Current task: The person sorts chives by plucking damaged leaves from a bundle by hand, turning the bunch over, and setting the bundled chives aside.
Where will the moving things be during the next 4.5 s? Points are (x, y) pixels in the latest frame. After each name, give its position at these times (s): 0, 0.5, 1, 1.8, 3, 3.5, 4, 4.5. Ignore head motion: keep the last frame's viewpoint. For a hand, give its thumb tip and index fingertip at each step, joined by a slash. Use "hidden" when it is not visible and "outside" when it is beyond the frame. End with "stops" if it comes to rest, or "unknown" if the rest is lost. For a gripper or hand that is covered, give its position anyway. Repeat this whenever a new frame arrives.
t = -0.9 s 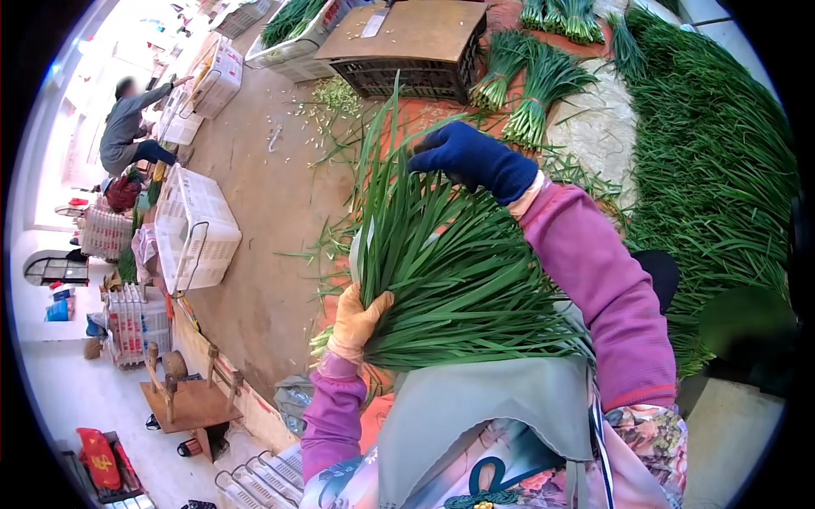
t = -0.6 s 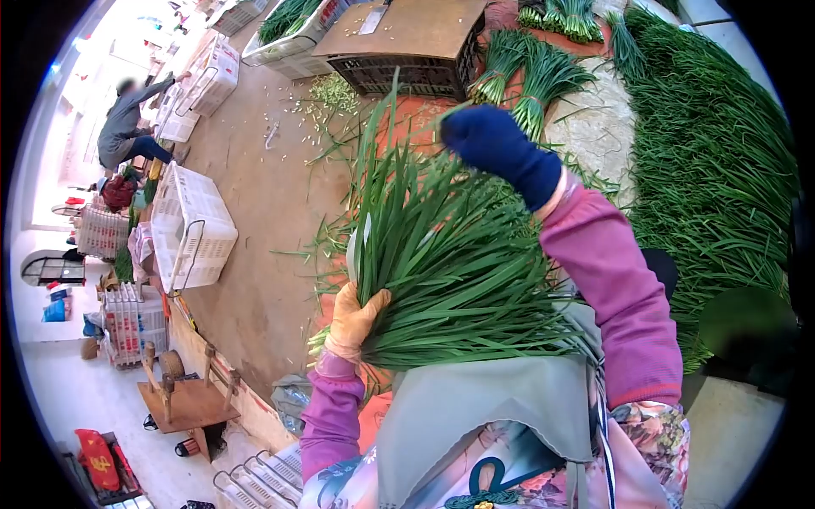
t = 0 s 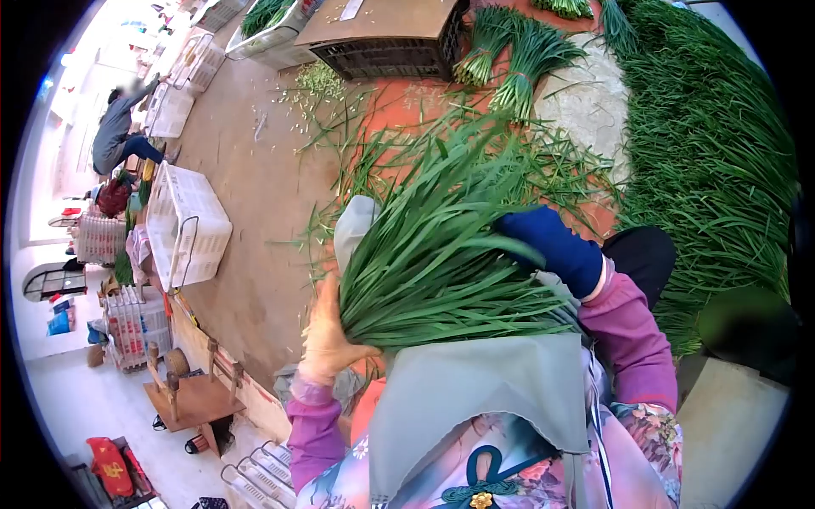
bundle of green chives with red rubber band: (414, 277) (362, 253) (380, 256) (356, 265) (358, 285) (365, 268) (403, 83) (550, 47)
left hand: (380, 350)/(336, 271) (343, 291)/(331, 255) (359, 249)/(347, 226) (321, 262)/(326, 251) (355, 327)/(347, 300) (344, 321)/(340, 301) (350, 91)/(363, 85) (525, 93)/(509, 90)
right hand: (500, 261)/(482, 225) (555, 191)/(552, 168) (401, 260)/(361, 239) (471, 286)/(450, 265) (436, 248)/(426, 217) (520, 167)/(500, 179) (539, 209)/(526, 215) (546, 206)/(531, 207)

